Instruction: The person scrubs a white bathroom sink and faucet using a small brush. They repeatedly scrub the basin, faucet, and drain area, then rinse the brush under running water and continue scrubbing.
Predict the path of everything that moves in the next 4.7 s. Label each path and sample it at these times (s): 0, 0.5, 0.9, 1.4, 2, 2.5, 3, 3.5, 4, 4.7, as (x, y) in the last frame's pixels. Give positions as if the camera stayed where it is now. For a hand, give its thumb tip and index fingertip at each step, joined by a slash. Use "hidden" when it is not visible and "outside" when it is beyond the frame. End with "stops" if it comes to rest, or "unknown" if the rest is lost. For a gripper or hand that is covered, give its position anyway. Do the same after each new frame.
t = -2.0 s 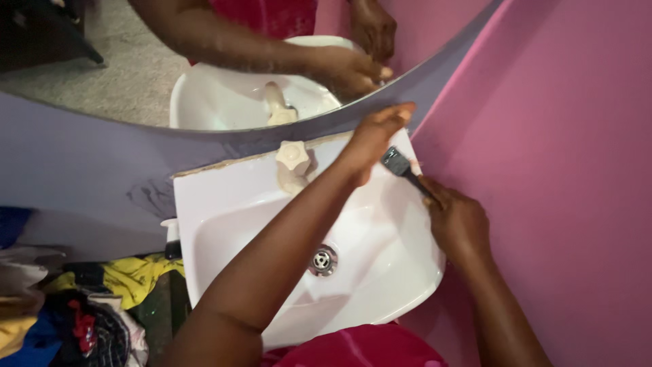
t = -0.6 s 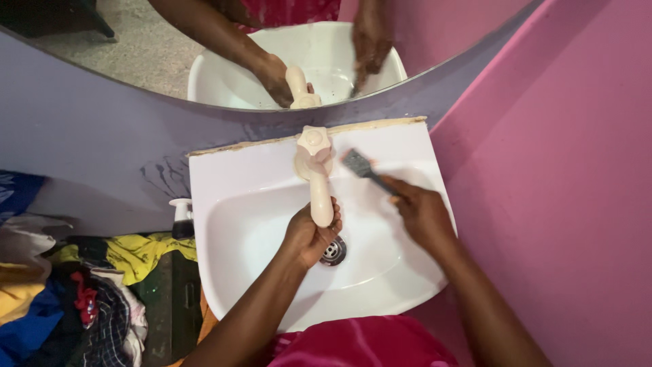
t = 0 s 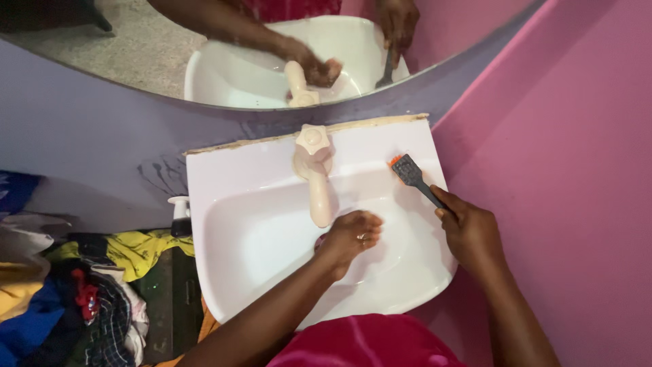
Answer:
black scrub brush with orange bristles: (421, 186) (416, 188) (417, 194) (367, 249) (386, 222) (422, 224) (425, 214) (381, 221) (374, 225) (322, 175)
left hand: (365, 215)/(378, 218) (372, 177)/(384, 171) (283, 181)/(300, 185) (325, 200)/(332, 200) (318, 206)/(327, 208) (347, 211)/(348, 221) (385, 206)/(395, 202) (316, 204)/(332, 201) (310, 205)/(320, 211) (201, 161)/(219, 145)
right hand: (438, 212)/(437, 189) (439, 213)/(432, 194) (443, 216)/(433, 196) (392, 259)/(376, 246) (401, 245)/(388, 233) (440, 237)/(429, 224) (447, 233)/(437, 215) (402, 236)/(382, 220) (399, 242)/(385, 226) (367, 223)/(334, 195)

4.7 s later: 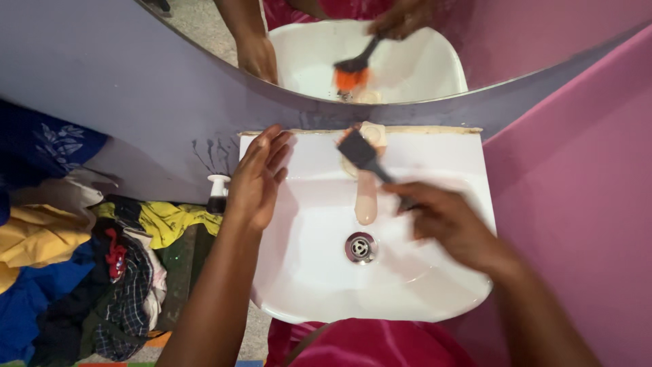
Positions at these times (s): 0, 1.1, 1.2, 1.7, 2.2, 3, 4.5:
black scrub brush with orange bristles: (378, 170) (296, 180) (291, 181) (305, 166) (318, 167) (295, 155) (321, 194)
left hand: (263, 139)/(277, 127) (301, 217)/(300, 205) (304, 223)/(307, 199) (270, 201)/(279, 174) (292, 202)/(300, 170) (273, 180)/(275, 157) (292, 218)/(301, 197)
right hand: (416, 224)/(387, 191) (304, 241)/(296, 200) (318, 253)/(309, 223) (362, 203)/(353, 204) (369, 211)/(365, 218) (393, 128)/(390, 135) (338, 143)/(331, 150)

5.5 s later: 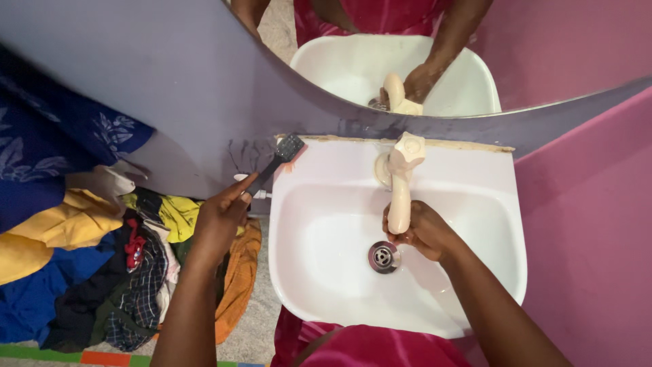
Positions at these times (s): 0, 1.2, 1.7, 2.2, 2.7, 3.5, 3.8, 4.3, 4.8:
black scrub brush with orange bristles: (273, 166) (299, 175) (365, 168) (351, 221) (382, 221) (350, 172) (374, 163) (370, 163) (353, 219)
left hand: (252, 197)/(257, 176) (277, 202)/(286, 180) (347, 187)/(354, 168) (328, 234)/(338, 219) (370, 233)/(375, 218) (331, 196)/(332, 174) (358, 180)/(362, 162) (349, 182)/(356, 170) (330, 236)/(337, 224)
right hand: (393, 217)/(387, 219) (358, 142)/(346, 145) (432, 182)/(417, 186) (397, 225)/(394, 234) (450, 153)/(433, 152) (391, 219)/(385, 232) (435, 195)/(429, 203) (450, 164)/(435, 166) (395, 220)/(386, 226)

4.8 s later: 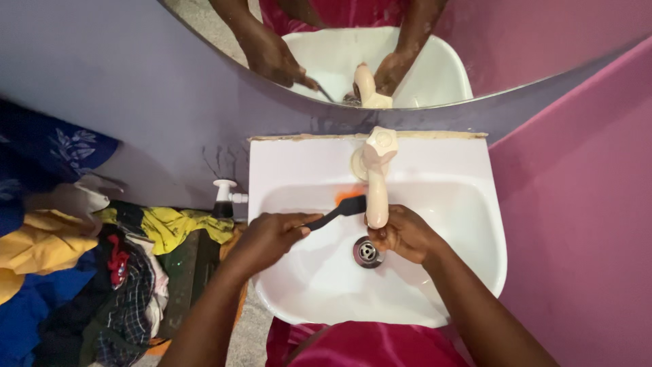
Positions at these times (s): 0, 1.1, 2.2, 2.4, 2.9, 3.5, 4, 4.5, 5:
black scrub brush with orange bristles: (332, 215) (402, 219) (419, 159) (432, 156) (486, 181) (483, 167) (481, 176) (443, 177) (440, 178)
left hand: (310, 234)/(318, 221) (380, 249)/(387, 236) (376, 217)/(385, 216) (377, 219)/(385, 219) (447, 177)/(450, 192) (469, 235)/(470, 237) (438, 234)/(437, 232) (376, 230)/(381, 222) (369, 223)/(375, 212)
right hand: (376, 212)/(367, 220) (397, 229)/(380, 232) (434, 180)/(430, 160) (447, 176)/(443, 159) (494, 206)/(497, 187) (494, 190)/(494, 171) (491, 197)/(492, 177) (460, 195)/(454, 179) (456, 196)/(451, 181)

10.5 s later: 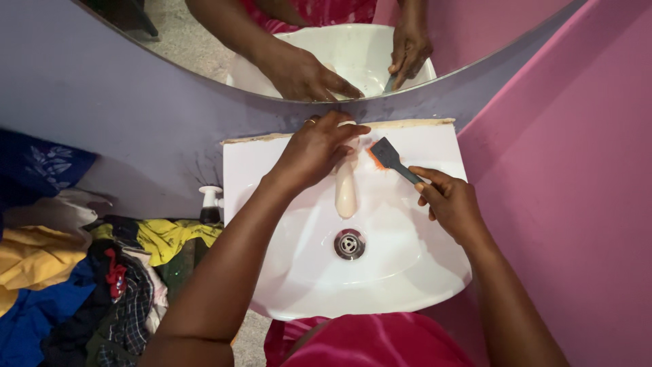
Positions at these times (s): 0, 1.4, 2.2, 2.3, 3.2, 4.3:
black scrub brush with orange bristles: (401, 169) (398, 166) (398, 168) (398, 169) (396, 168) (383, 173)
left hand: (349, 151)/(365, 125) (313, 199)/(316, 187) (343, 207)/(343, 218) (343, 207)/(343, 219) (344, 208)/(350, 218) (340, 197)/(355, 203)
right hand: (418, 185)/(412, 171) (415, 183)/(410, 168) (414, 184)/(410, 170) (414, 184)/(410, 171) (412, 183)/(408, 169) (403, 188)/(398, 173)

